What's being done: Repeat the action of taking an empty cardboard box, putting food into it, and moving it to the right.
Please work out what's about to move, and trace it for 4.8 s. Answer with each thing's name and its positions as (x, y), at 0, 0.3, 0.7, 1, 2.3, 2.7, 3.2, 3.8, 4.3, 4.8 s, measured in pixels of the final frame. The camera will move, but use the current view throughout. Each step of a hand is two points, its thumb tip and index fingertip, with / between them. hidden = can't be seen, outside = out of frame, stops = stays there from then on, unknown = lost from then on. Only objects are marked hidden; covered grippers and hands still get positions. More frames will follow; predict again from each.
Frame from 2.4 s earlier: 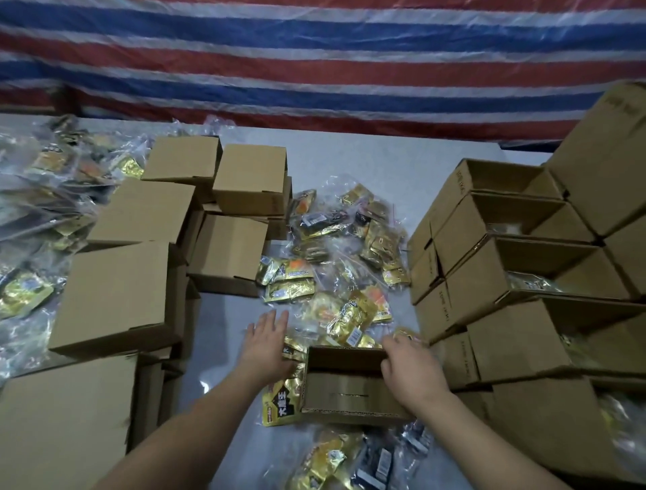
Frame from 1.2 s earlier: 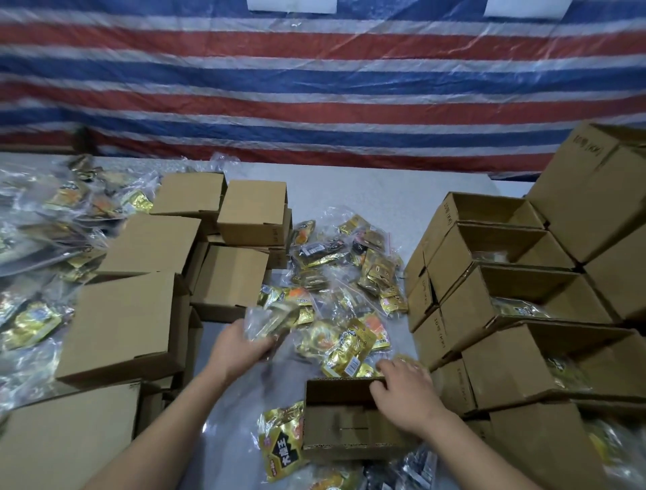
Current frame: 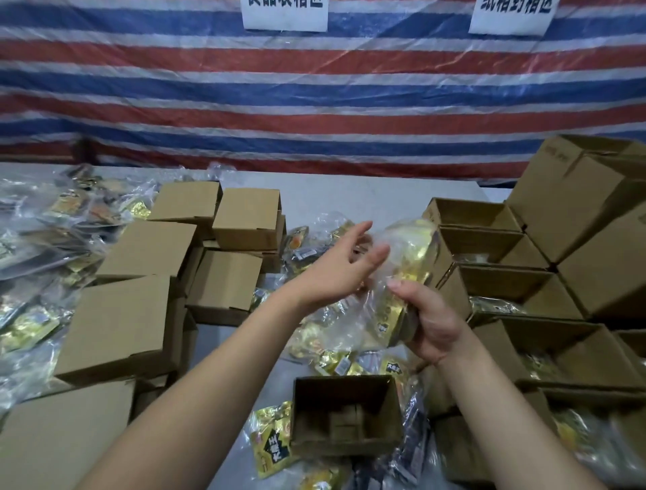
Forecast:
clear bag of gold snack packets: (402, 283) (418, 296) (332, 403) (323, 417) (322, 417) (338, 422) stops
clear bag of yellow-orange snack packets: (272, 438) (272, 438) (272, 438) (272, 438) (272, 438) (282, 431) (282, 418) (282, 294) (400, 288) (408, 317)
left hand: (389, 241)/(373, 221) (321, 353)/(317, 339) (304, 367)/(312, 377) (307, 366)/(315, 386) (301, 360)/(316, 372) (292, 439)/(271, 389) (278, 448)/(265, 420) (305, 325)/(283, 305) (377, 264)/(383, 286) (306, 347)/(302, 356)
right hand: (382, 288)/(363, 271) (389, 315)/(391, 283) (338, 432)/(317, 388) (330, 441)/(325, 408) (331, 408)/(336, 416) (353, 364)/(349, 369) (350, 392)/(354, 371) (340, 363)/(347, 351) (385, 266)/(353, 265) (423, 275)/(389, 283)

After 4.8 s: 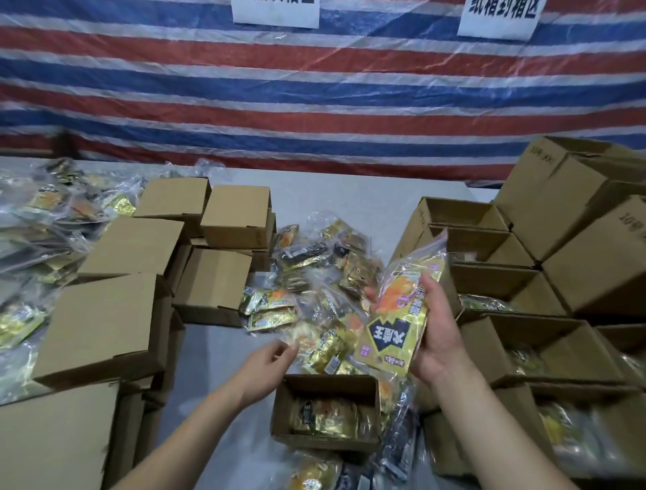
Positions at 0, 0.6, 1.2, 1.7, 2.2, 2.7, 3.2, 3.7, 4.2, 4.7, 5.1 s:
small open cardboard box: (326, 412) (324, 415) (319, 409) (325, 410) (328, 412) (330, 411) (332, 410) (339, 373) (582, 204) outside outside
clear bag of yellow-orange snack packets: (402, 313) (281, 403) (282, 399) (295, 405) (316, 405) (300, 408) (335, 393) stops
left hand: (297, 345)/(293, 355) (277, 390)/(285, 388) (292, 369)/(295, 376) (293, 370)/(300, 375) (293, 374)/(302, 380) (296, 372)/(303, 379) (295, 371)/(304, 381) (292, 321)/(305, 329) (466, 137)/(449, 120) outside outside
right hand: (414, 272)/(380, 281) (312, 424)/(292, 400) (297, 427)/(286, 391) (315, 435)/(310, 394) (281, 413)/(285, 424) (317, 406)/(324, 403) (365, 378)/(366, 358) (378, 335)/(377, 332) (592, 159)/(585, 163) outside outside

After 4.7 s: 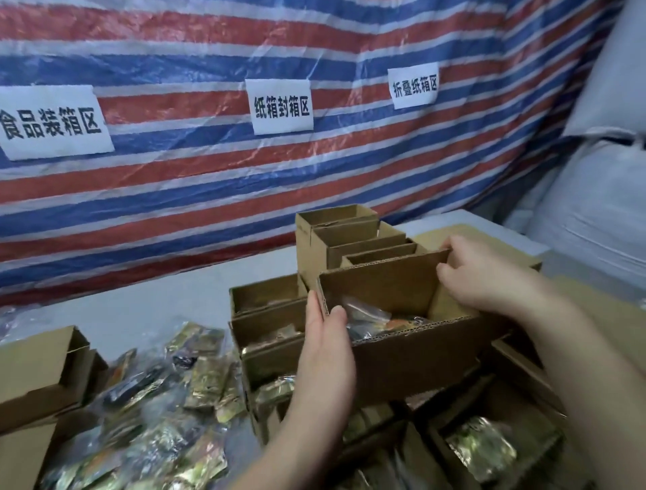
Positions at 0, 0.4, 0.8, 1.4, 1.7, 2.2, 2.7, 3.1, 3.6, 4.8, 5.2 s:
small open cardboard box: (409, 325) (431, 329) (438, 327) (397, 329) hidden hidden hidden hidden hidden hidden hidden
small open cardboard box: (30, 460) (30, 460) (30, 460) (30, 460) (30, 460) (30, 460) (30, 460) (30, 460) (30, 460) outside (19, 480)
left hand: (334, 301)/(324, 269) (385, 318)/(354, 303) (412, 315)/(367, 301) (211, 346)/(211, 331) (32, 467)/(47, 460) outside outside outside outside outside outside/(24, 466)
right hand: (434, 262)/(432, 254) (451, 279)/(446, 267) (447, 278)/(445, 263) (251, 296)/(257, 293) (110, 387)/(125, 390) outside outside outside outside outside outside

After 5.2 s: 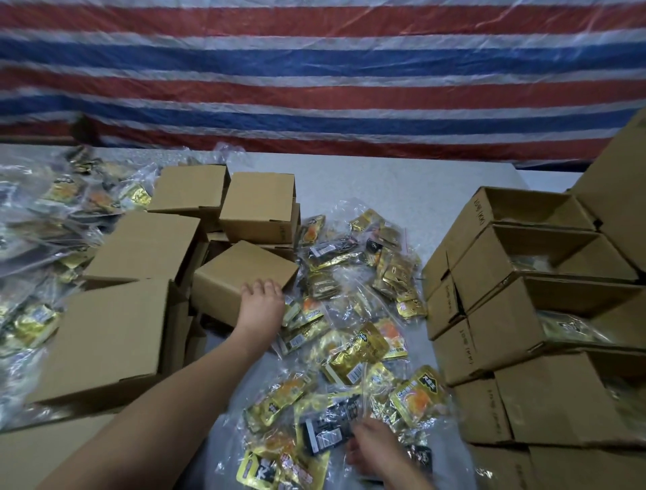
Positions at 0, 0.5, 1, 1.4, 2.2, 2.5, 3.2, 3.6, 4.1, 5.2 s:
small open cardboard box: (243, 282) (242, 274) (202, 252) (319, 245) (381, 480) outside outside outside outside outside
clear bag of gold snack packets: (279, 401) (279, 401) (279, 401) (279, 401) (279, 401) (279, 401) (279, 401) (279, 401) (284, 382) (287, 356)
left hand: (268, 313)/(269, 278) (283, 313)/(289, 277) (268, 294)/(261, 253) (262, 218)/(278, 223) (330, 423)/(337, 421) (309, 470)/(315, 468) outside (329, 472)/(331, 478) (290, 410)/(273, 351) (278, 369)/(254, 377)
right hand: (352, 424)/(344, 434) (342, 429)/(334, 443) (336, 418)/(325, 439) (355, 275)/(371, 261) (455, 440)/(418, 411) outside/(394, 454) outside/(408, 473) outside/(415, 468) (411, 479)/(403, 446) (378, 427)/(375, 455)

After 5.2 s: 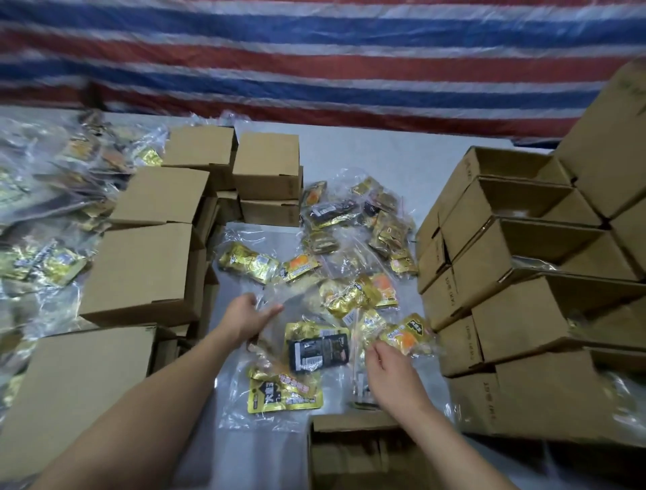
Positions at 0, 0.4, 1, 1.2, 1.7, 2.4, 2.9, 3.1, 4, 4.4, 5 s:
small open cardboard box: (373, 455) (373, 455) (373, 455) (373, 455) (378, 453) (378, 450) (382, 450) (381, 443) stops
clear bag of gold snack packets: (290, 296) (305, 272) (449, 285) (480, 310) (371, 475) (346, 457) (346, 450) (343, 444) (369, 445) stops
left hand: (282, 304)/(260, 312) (299, 248)/(298, 262) (445, 242)/(391, 196) (379, 316)/(372, 300) (334, 413)/(340, 420) (342, 401)/(344, 408) (344, 402)/(346, 407) (341, 395)/(345, 402) (295, 376)/(289, 362) (288, 414)/(289, 345) (265, 409)/(265, 358)
right hand: (368, 345)/(364, 365) (354, 292)/(342, 301) (450, 239)/(417, 254) (459, 279)/(428, 266) (375, 481)/(341, 440) (346, 471)/(348, 424) (346, 453)/(343, 447) (350, 447)/(347, 445) (365, 420)/(362, 426) (387, 378)/(377, 376) (374, 367)/(365, 366)

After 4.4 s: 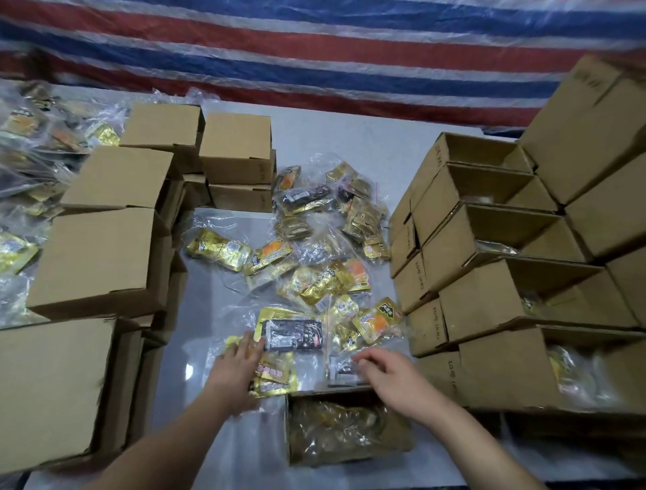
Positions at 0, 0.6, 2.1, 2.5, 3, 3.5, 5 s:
small open cardboard box: (347, 426) (347, 426) (347, 426) (347, 426) (347, 426) (345, 431) (347, 413)
clear zip bag of yellow snack packets: (262, 368) (259, 372) (410, 219) (453, 242) (471, 288) (328, 403) (325, 417)
left hand: (261, 400)/(262, 332) (237, 396)/(237, 345) (385, 242)/(361, 197) (422, 228)/(414, 190) (326, 344)/(325, 324) (302, 388)/(312, 386) (300, 372)/(313, 375)
right hand: (357, 360)/(347, 358) (345, 350)/(336, 349) (391, 199)/(340, 209) (416, 202)/(364, 205) (450, 253)/(418, 258) (321, 415)/(313, 387) (333, 400)/(343, 414)

